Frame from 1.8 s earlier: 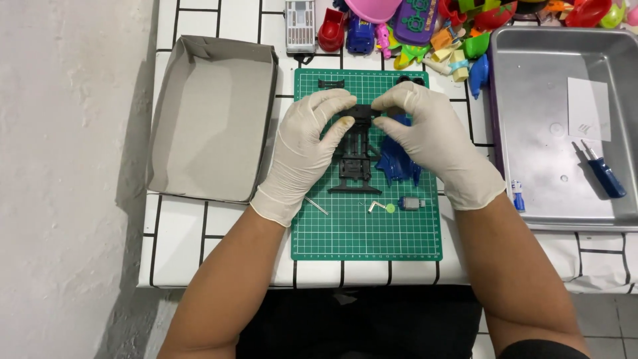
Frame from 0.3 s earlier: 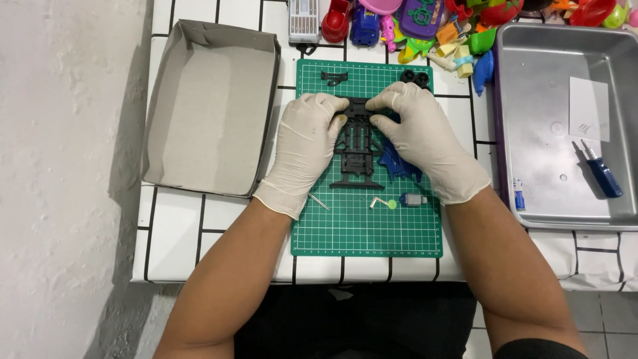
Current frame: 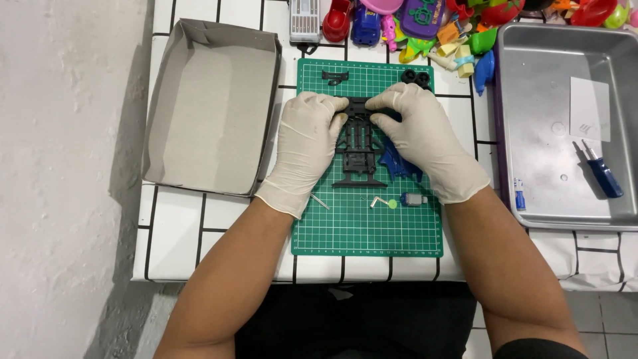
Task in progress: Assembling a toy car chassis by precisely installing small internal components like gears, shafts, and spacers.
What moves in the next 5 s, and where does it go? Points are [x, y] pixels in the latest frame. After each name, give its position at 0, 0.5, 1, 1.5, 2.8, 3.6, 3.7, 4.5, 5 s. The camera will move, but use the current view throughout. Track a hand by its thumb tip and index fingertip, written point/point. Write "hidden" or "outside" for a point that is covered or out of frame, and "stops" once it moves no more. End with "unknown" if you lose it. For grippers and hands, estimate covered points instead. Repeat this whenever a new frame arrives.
black toy car chassis: [358, 143] [359, 142] [362, 142] [356, 138] [361, 119] [363, 119] [362, 119] [357, 129] [361, 129]
left hand: [345, 115]/[347, 105] [345, 114]/[346, 105] [347, 113]/[345, 110] [346, 109]/[340, 107] [347, 99]/[346, 84] [348, 108]/[340, 75] [348, 105]/[346, 86] [347, 97]/[346, 96] [355, 103]/[353, 103]
right hand: [375, 118]/[367, 108] [374, 115]/[366, 106] [371, 115]/[365, 106] [371, 114]/[365, 103] [376, 106]/[388, 89] [378, 112]/[388, 97] [377, 112]/[385, 98] [369, 115]/[377, 103] [374, 111]/[378, 101]

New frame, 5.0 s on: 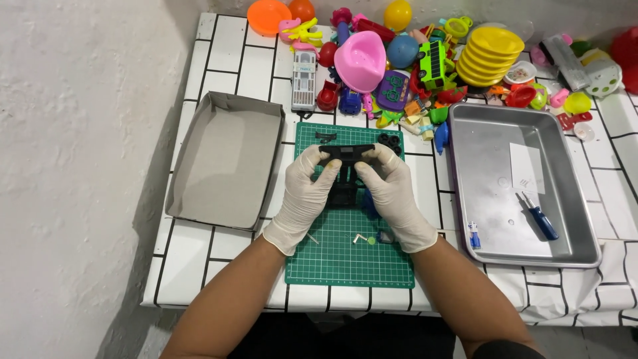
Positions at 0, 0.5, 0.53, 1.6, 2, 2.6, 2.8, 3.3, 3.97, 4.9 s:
left hand: [341, 160]/[339, 160] [340, 164]/[340, 162] [342, 164]/[342, 161] [342, 159]/[338, 150] [342, 161]/[339, 152] [343, 163]/[338, 156] [342, 163]/[339, 156] [312, 145]/[315, 133] [314, 147]/[321, 140] [325, 155]/[331, 143]
right hand: [355, 165]/[358, 158] [352, 169]/[358, 162] [354, 168]/[359, 162] [348, 175]/[349, 141] [348, 175]/[348, 144] [350, 173]/[347, 147] [353, 171]/[349, 148] [358, 164]/[355, 143] [347, 171]/[341, 156] [402, 133]/[403, 149]

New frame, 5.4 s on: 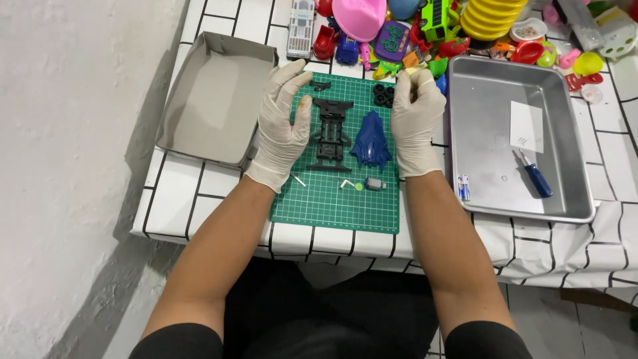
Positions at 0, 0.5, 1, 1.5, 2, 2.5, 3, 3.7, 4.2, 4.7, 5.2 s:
small red roller: hidden hidden hidden hidden [298, 119] [298, 119] [298, 119] [338, 96] [367, 79] [357, 92] [350, 95]
left hand: [306, 95]/[309, 74] [306, 107]/[313, 94] [324, 117]/[327, 115] [318, 99]/[324, 98] [281, 84]/[294, 80] [293, 81]/[305, 80] [283, 85]/[295, 71] [275, 87]/[285, 70] [315, 87]/[318, 68] [342, 118]/[341, 88] [340, 125]/[340, 100]
right hand: [404, 72]/[407, 94] [405, 89]/[398, 92] [343, 184]/[349, 183] [341, 162]/[338, 160] [389, 120]/[380, 119] [384, 118]/[377, 116] [346, 121]/[339, 110] [308, 129]/[310, 122] [367, 89]/[368, 75] [357, 105]/[355, 90] [354, 105]/[351, 93]

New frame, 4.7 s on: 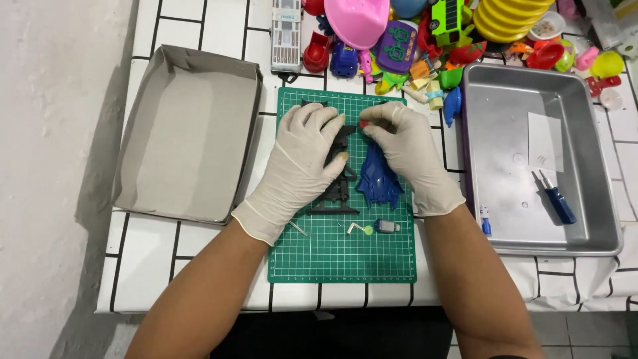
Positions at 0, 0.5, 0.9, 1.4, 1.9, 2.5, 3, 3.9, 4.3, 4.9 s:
left hand: [346, 152]/[344, 118] [341, 156]/[341, 127] [341, 156]/[342, 128] [342, 156]/[343, 127] [341, 156]/[344, 127] [300, 131]/[303, 101] [294, 136]/[298, 102] [308, 131]/[312, 109] [346, 138]/[341, 132] [339, 137]/[340, 135]
right hand: [361, 132]/[358, 115] [357, 132]/[353, 118] [357, 134]/[352, 122] [357, 137]/[354, 125] [369, 134]/[361, 116] [317, 175]/[330, 168] [302, 179]/[300, 180] [324, 149]/[326, 146] [350, 130]/[348, 128] [346, 140]/[349, 129]

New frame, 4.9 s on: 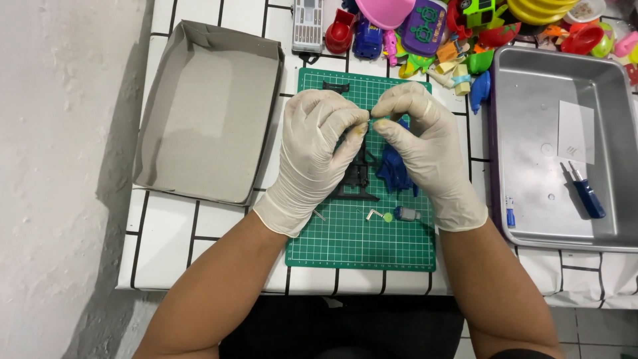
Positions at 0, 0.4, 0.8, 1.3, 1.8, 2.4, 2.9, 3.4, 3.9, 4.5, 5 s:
tiny metal screw: [370, 119] [373, 124] [395, 112] [391, 113] [388, 112] [386, 111] [387, 111] hidden hidden [385, 109] hidden
left hand: [366, 118]/[368, 115] [370, 119]/[374, 118] [358, 139]/[359, 87] [352, 141]/[363, 92] [353, 136]/[369, 96] [365, 129]/[367, 89] [374, 128]/[368, 88] [372, 131]/[371, 91] [370, 134]/[371, 94] [367, 134]/[373, 94] [367, 138]/[377, 96]
right hand: [372, 121]/[374, 110] [371, 124]/[373, 119] [391, 108]/[397, 102] [387, 113]/[390, 108] [387, 110]/[392, 108] [387, 106]/[391, 108] [388, 107]/[392, 109] [389, 106]/[392, 108] [388, 106]/[393, 107] [386, 111]/[395, 106] [389, 107]/[390, 109]

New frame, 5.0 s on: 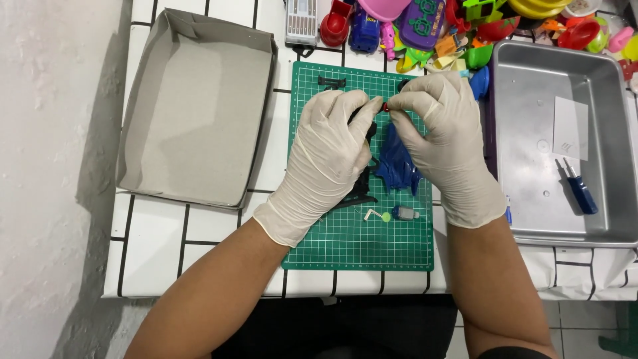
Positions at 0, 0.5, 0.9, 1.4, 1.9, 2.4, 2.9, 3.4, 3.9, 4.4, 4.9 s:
black toy car chassis: [362, 162] [362, 160] [362, 160] [358, 159] [341, 171] [341, 171] [341, 171] [354, 164] [357, 163] [358, 160] [368, 158]
small red roller: [385, 107] [386, 104] [386, 105] [382, 111] [378, 119] [378, 119] [378, 119] [379, 119] [380, 119] [390, 115] [403, 111]
small red roller: hidden hidden hidden hidden hidden hidden hidden [394, 93] [383, 101] [380, 100] [371, 104]
left hand: [366, 135]/[377, 92] [364, 134]/[380, 91] [361, 136]/[380, 93] [356, 137]/[370, 95] [351, 104]/[357, 75] [309, 101]/[317, 77] [318, 97]/[323, 72] [344, 125]/[329, 127] [350, 134]/[334, 132] [356, 125]/[342, 116] [371, 126]/[355, 107]
right hand: [390, 103]/[392, 105] [389, 100]/[397, 103] [389, 104]/[397, 102] [428, 88]/[422, 77] [420, 90]/[415, 82] [319, 157]/[328, 155] [318, 145]/[331, 148] [389, 95]/[395, 77] [376, 108]/[382, 89] [370, 106]/[379, 86] [363, 107]/[374, 91]

